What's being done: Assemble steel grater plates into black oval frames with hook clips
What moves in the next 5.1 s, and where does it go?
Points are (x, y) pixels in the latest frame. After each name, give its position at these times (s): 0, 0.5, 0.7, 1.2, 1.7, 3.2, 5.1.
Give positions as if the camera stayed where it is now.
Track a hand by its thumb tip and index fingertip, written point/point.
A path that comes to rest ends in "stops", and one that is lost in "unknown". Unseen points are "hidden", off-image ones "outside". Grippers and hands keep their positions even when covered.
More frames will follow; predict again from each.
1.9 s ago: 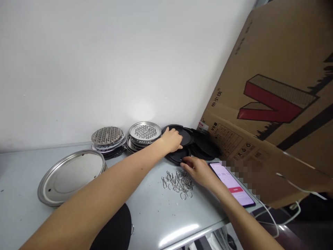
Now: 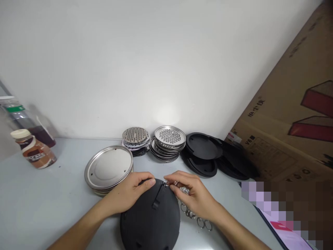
black oval frame: (150, 217) (149, 224) (158, 229) (179, 154) (201, 140) stops
left hand: (157, 177)/(155, 191) (157, 182)/(151, 196) (160, 183)/(155, 196) (185, 151)/(190, 149) (212, 147)/(213, 143) (178, 183)/(181, 177) (143, 211)/(150, 185)
right hand: (171, 185)/(163, 178) (171, 190)/(165, 190) (166, 187)/(157, 182) (197, 182)/(193, 185) (268, 193)/(260, 183) (186, 177)/(181, 175) (281, 218)/(267, 208)

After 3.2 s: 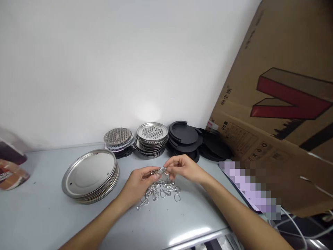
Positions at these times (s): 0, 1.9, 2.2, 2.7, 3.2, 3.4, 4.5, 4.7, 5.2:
smartphone with lit screen: (247, 187) (247, 187) (247, 187) (239, 184) stops
bunch of metal hook clips: (161, 191) (161, 191) (161, 191) (157, 198) (153, 197) stops
left hand: (161, 176)/(165, 170) (132, 210)/(135, 183) (145, 203)/(149, 177) (160, 207)/(164, 201) (157, 198)/(158, 202) stops
right hand: (168, 170)/(164, 168) (249, 188)/(239, 182) (248, 187)/(239, 185) (245, 177)/(239, 172) (247, 207)/(242, 198) (240, 209)/(240, 202) (241, 207)/(244, 204) (240, 208)/(243, 201) (239, 207)/(238, 198)

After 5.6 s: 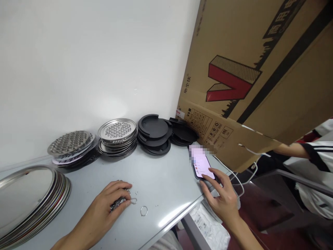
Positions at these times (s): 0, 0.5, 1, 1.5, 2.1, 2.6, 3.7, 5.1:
bunch of metal hook clips: (119, 201) (113, 196) (122, 196) (118, 199) (115, 205) (96, 214) (117, 213) (83, 236)
metal hook clip with ring: hidden hidden hidden hidden hidden hidden (138, 194) (107, 193)
left hand: (128, 200)/(129, 202) (133, 223)/(148, 216) (129, 214)/(139, 198) (125, 208)/(130, 189) (123, 204)/(128, 197) (95, 234)/(104, 196) (127, 223)/(133, 204) (105, 197)/(109, 186)
right hand: (204, 182)/(203, 176) (203, 182)/(203, 175) (202, 179)/(206, 169) (194, 173)/(207, 158) (205, 170)/(207, 151) (129, 199)/(122, 198) (140, 197)/(137, 195) (101, 196)/(106, 188)

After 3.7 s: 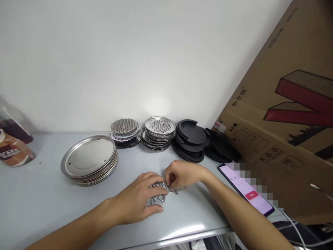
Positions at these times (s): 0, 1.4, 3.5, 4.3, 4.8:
bunch of metal hook clips: (158, 194) (134, 198) (134, 198) (134, 198) (137, 198)
metal hook clip with ring: (171, 187) (153, 174) hidden hidden hidden
left hand: (161, 208)/(168, 195) (151, 176)/(154, 168) unknown
right hand: (173, 191)/(169, 188) (150, 173)/(150, 169) (198, 169)/(194, 173) (166, 172)/(162, 170) (164, 183)/(159, 182)

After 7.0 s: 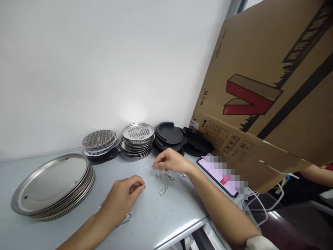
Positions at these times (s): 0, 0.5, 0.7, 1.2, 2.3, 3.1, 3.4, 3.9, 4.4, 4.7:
bunch of metal hook clips: (123, 218) (123, 218) (117, 215) (112, 220) stops
metal hook clip with ring: (155, 169) (164, 175) hidden hidden hidden hidden hidden hidden hidden hidden
metal hook clip with ring: hidden hidden hidden (131, 193) (136, 179) (136, 186) (135, 189) (136, 184) (133, 189) (131, 183)
left hand: (142, 187)/(145, 187) (137, 195)/(146, 187) (125, 209)/(130, 196) (130, 193)/(132, 198) (134, 186)/(138, 182) (144, 197)/(138, 181) (140, 193)/(142, 186) (136, 185)/(137, 182) (133, 187)/(135, 187) (133, 184)/(134, 181)
right hand: (155, 171)/(152, 172) (164, 175)/(162, 177) (144, 181)/(142, 184) (132, 193)/(129, 188) (137, 175)/(139, 174) (135, 188)/(130, 188) (139, 187)/(128, 190) (136, 186)/(137, 182) (134, 194)/(131, 184) (133, 186)/(130, 189)

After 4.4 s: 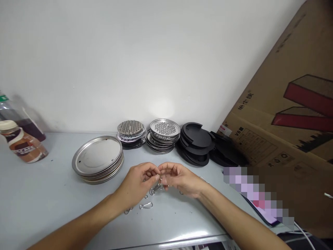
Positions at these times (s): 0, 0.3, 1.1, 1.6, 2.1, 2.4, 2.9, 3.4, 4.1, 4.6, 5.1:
metal hook clip with ring: (160, 178) (158, 172) (158, 171) (162, 168) (190, 173) (188, 176) hidden hidden hidden hidden hidden
metal hook clip with ring: hidden hidden hidden hidden hidden (160, 185) (159, 172) (162, 171) (162, 167) (163, 167) (162, 164)
left hand: (160, 176)/(162, 177) (161, 173)/(160, 171) (157, 171)/(160, 170) (158, 171)/(166, 167) (173, 176)/(177, 174) (157, 189)/(160, 184) (161, 170)/(162, 169) (165, 172)/(165, 162) (163, 170)/(162, 166) (161, 172)/(163, 173) (158, 166)/(162, 166)
right hand: (162, 182)/(158, 173) (161, 175)/(156, 177) (162, 172)/(155, 176) (163, 170)/(160, 168) (193, 171)/(189, 174) (190, 177)/(190, 177) (201, 173)/(204, 174) (164, 177)/(163, 173) (168, 168)/(165, 168) (169, 167)/(162, 164) (164, 166)/(161, 163)

